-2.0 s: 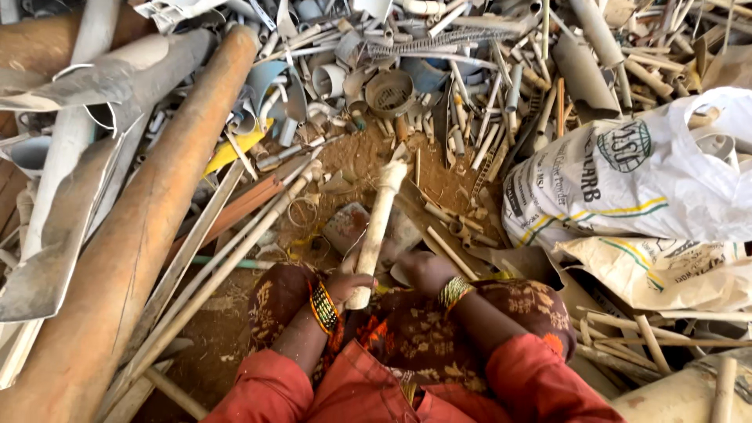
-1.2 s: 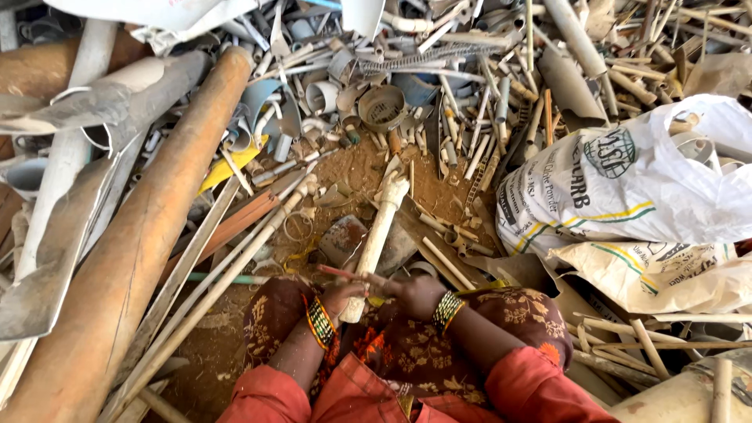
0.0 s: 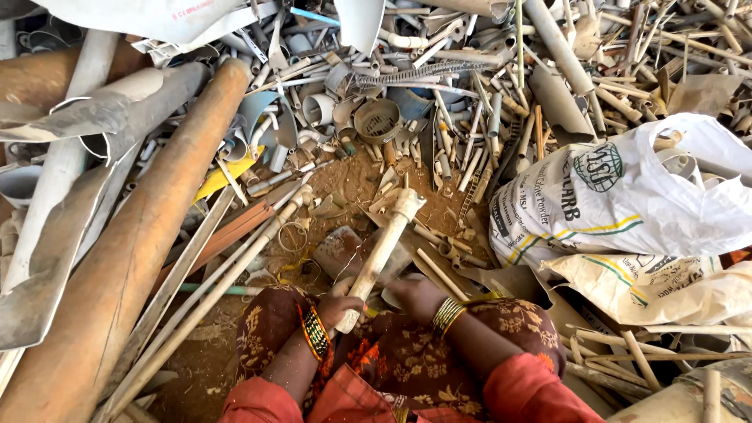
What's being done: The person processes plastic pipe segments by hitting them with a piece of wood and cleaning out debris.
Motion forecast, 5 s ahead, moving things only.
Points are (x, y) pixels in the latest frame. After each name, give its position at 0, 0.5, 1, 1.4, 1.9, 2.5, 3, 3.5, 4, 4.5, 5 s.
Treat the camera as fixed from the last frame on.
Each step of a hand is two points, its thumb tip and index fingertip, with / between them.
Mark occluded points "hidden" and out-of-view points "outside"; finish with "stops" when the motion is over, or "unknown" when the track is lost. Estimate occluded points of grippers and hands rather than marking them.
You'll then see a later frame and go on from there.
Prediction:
cream plastic pipe with end fittings: (378, 258) (364, 238) (371, 234) (376, 245) (378, 252) (374, 239) (372, 234) (374, 241) (377, 233) stops
flat red blade tool: (382, 282) (368, 285) (390, 243) (396, 252) (415, 221) (372, 273) (392, 248) (411, 224) (416, 225) (373, 263) (395, 251)
left hand: (364, 303)/(370, 282) (361, 290)/(359, 256) (360, 289)/(363, 265) (361, 299)/(362, 271) (359, 298)/(366, 275) (359, 285)/(363, 260) (360, 289)/(356, 263) (358, 292)/(354, 265) (359, 288)/(351, 259) (356, 281)/(352, 255) (357, 289)/(352, 259)
right hand: (400, 290)/(381, 271) (396, 296)/(389, 286) (408, 268)/(401, 253) (409, 266)/(398, 246) (428, 257)/(422, 240) (395, 291)/(383, 276) (394, 288)/(385, 277) (424, 262)/(420, 247) (426, 255)/(420, 242) (396, 287)/(385, 270) (405, 280)/(404, 267)

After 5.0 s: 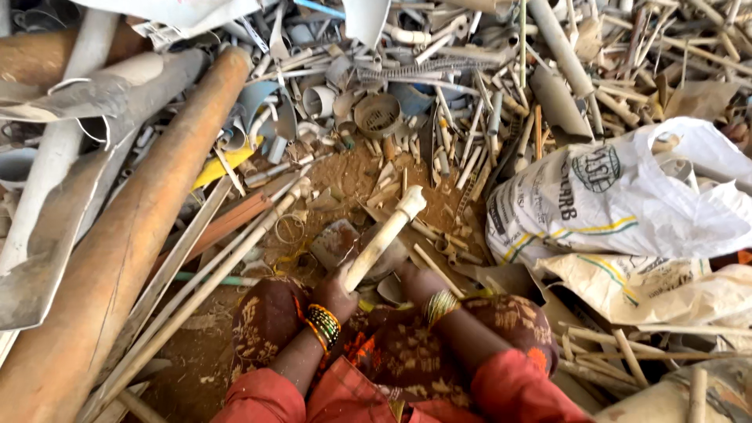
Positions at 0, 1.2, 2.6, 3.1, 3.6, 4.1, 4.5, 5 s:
cream plastic pipe with end fittings: (380, 243) (373, 251) (345, 232) (349, 242) (319, 198) (335, 194) (322, 264) (339, 277)
flat red blade tool: (394, 256) (406, 242) (447, 217) (462, 211) (464, 211) (458, 213) (453, 218) (451, 220)
left hand: (355, 292)/(352, 263) (351, 298)/(357, 276) (345, 271)/(344, 255) (359, 289)/(346, 285) (344, 242)/(327, 233) (354, 245)/(338, 234) (355, 278)/(346, 281) (350, 282)/(336, 272)
right hand: (403, 285)/(402, 273) (408, 272)/(406, 254) (446, 238)/(448, 214) (453, 227)/(458, 211) (456, 228)/(458, 213) (450, 229)/(453, 212) (447, 235)/(450, 218) (446, 238)/(449, 221)

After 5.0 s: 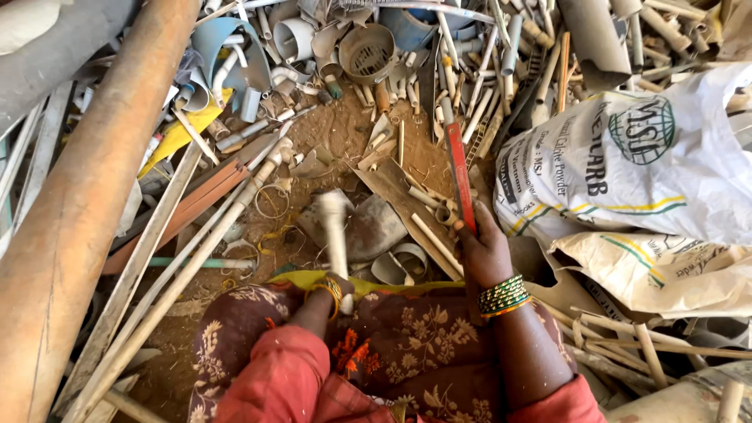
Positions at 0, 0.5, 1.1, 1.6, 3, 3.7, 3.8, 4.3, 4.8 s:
cream plastic pipe with end fittings: (336, 248) (332, 202) (381, 206) (352, 177) (344, 203) (343, 193) (372, 204) (355, 233) (350, 288)
flat red blade tool: (464, 197) (458, 193) (456, 193) (449, 193) (476, 196) (397, 211) (406, 231) (338, 216) (317, 257)
left hand: (349, 253)/(333, 241) (339, 251)/(320, 235) (352, 255)/(348, 232) (354, 233)/(335, 209) (342, 240)/(342, 241) (344, 203)/(343, 205) (348, 201)/(348, 203) (345, 199)/(351, 204) (322, 276)/(359, 291)
right hand: (458, 221)/(462, 197) (453, 220)/(456, 198) (451, 222)/(457, 199) (445, 224)/(452, 198) (459, 195)/(464, 182) (378, 269)/(390, 217) (374, 266)/(394, 211) (371, 265)/(359, 219) (368, 291)/(335, 251)

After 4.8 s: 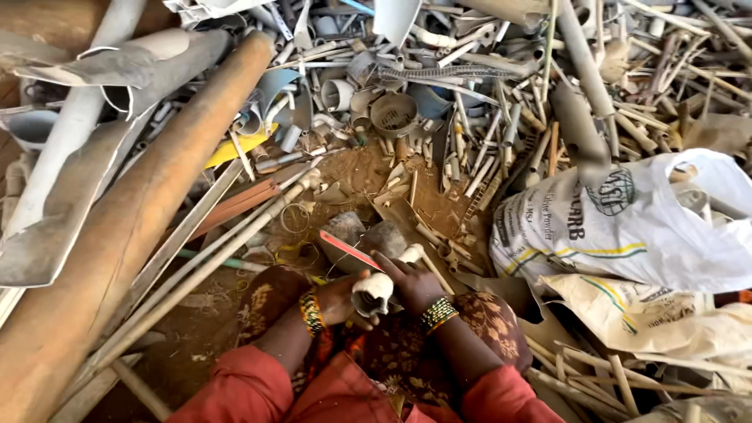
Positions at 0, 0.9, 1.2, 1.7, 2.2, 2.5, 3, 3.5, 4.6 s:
cream plastic pipe with end fittings: (381, 284) (374, 261) (375, 261) (385, 253) (391, 249) (388, 256) (385, 259) (378, 263) (380, 265)
flat red blade tool: (358, 255) (357, 278) (418, 231) (378, 260) (412, 246) (384, 270) (369, 273) (379, 282) (419, 212)
left hand: (362, 269)/(387, 290) (367, 292)/(369, 256) (365, 296)/(366, 255) (375, 289)/(374, 249) (377, 290)/(376, 258) (376, 293)/(376, 256) (366, 290)/(377, 265) (376, 293)/(374, 251) (374, 285)/(379, 247)
right hand: (393, 292)/(375, 251) (399, 273)/(402, 268) (418, 246)/(421, 236) (404, 275)/(395, 258) (421, 267)/(416, 250) (408, 281)/(389, 257) (390, 290)/(377, 259) (402, 287)/(386, 272) (429, 242)/(427, 214)

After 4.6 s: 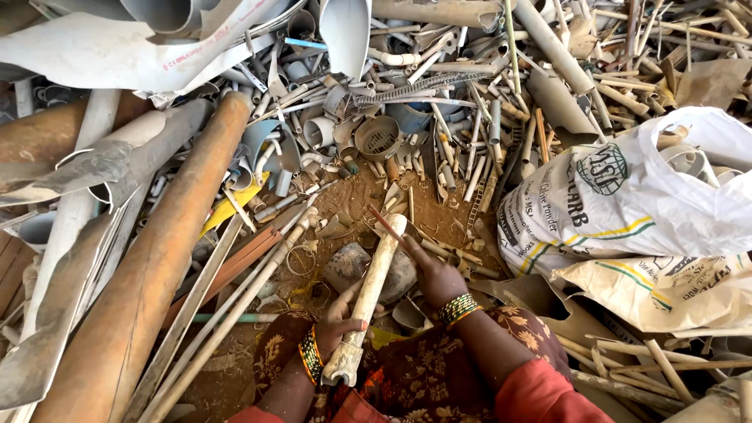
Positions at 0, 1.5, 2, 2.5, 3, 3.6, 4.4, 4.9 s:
cream plastic pipe with end fittings: (368, 300) (353, 294) (354, 287) (357, 297) (321, 273) (341, 291) stops
flat red blade tool: (397, 236) (368, 249) (373, 263) (368, 278) (375, 264) (372, 280) stops
left hand: (364, 323)/(365, 281) (348, 325)/(352, 290) (354, 319)/(348, 285) (356, 321)/(348, 295) (330, 296)/(326, 273) (341, 300)/(343, 287) (343, 307)/(347, 286) (343, 306)/(346, 287)
right hand: (414, 263)/(406, 236) (406, 290)/(397, 276) (393, 299)/(387, 267) (394, 315)/(377, 276) (398, 296)/(393, 271) (396, 313)/(390, 286) stops

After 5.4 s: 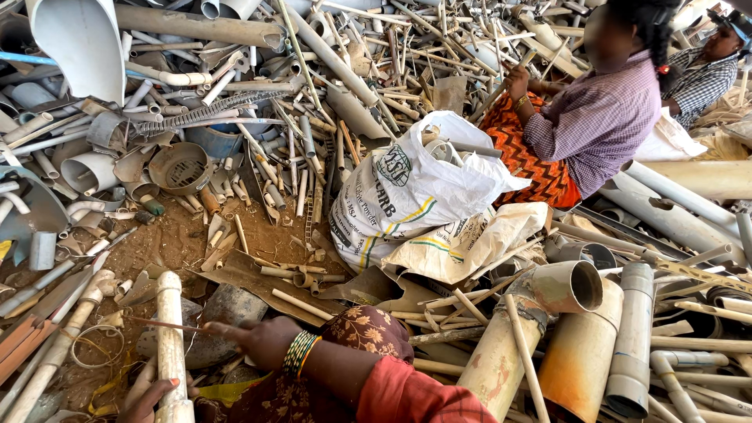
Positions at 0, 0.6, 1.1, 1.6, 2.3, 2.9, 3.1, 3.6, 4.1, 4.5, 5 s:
cream plastic pipe with end fittings: (170, 356) (182, 349) (185, 350) (194, 360) (199, 360) (187, 361) (185, 374) (172, 363) (163, 367) (162, 377) (170, 365)
flat red blade tool: (188, 328) (200, 337) (168, 377) (201, 369) (222, 312) (192, 377) (226, 289) (220, 302) (195, 358) (201, 347) (162, 370)
left hand: (171, 381)/(171, 354) (187, 386)/(181, 334) (187, 386)/(178, 337) (199, 400)/(187, 353) (204, 400)/(191, 347) (190, 389)/(186, 350) (178, 403)/(186, 356) (163, 395)/(173, 349) (148, 400)/(170, 355) (140, 409)/(174, 369) (151, 397)/(173, 371)
right hand: (239, 352)/(207, 328) (245, 353)/(210, 335) (232, 376)/(198, 370) (236, 381)/(205, 369) (251, 331)/(213, 309) (234, 371)/(189, 365) (255, 317)/(238, 307) (242, 329)/(216, 295) (230, 373)/(189, 348) (239, 374)/(200, 342) (215, 382)/(184, 356)

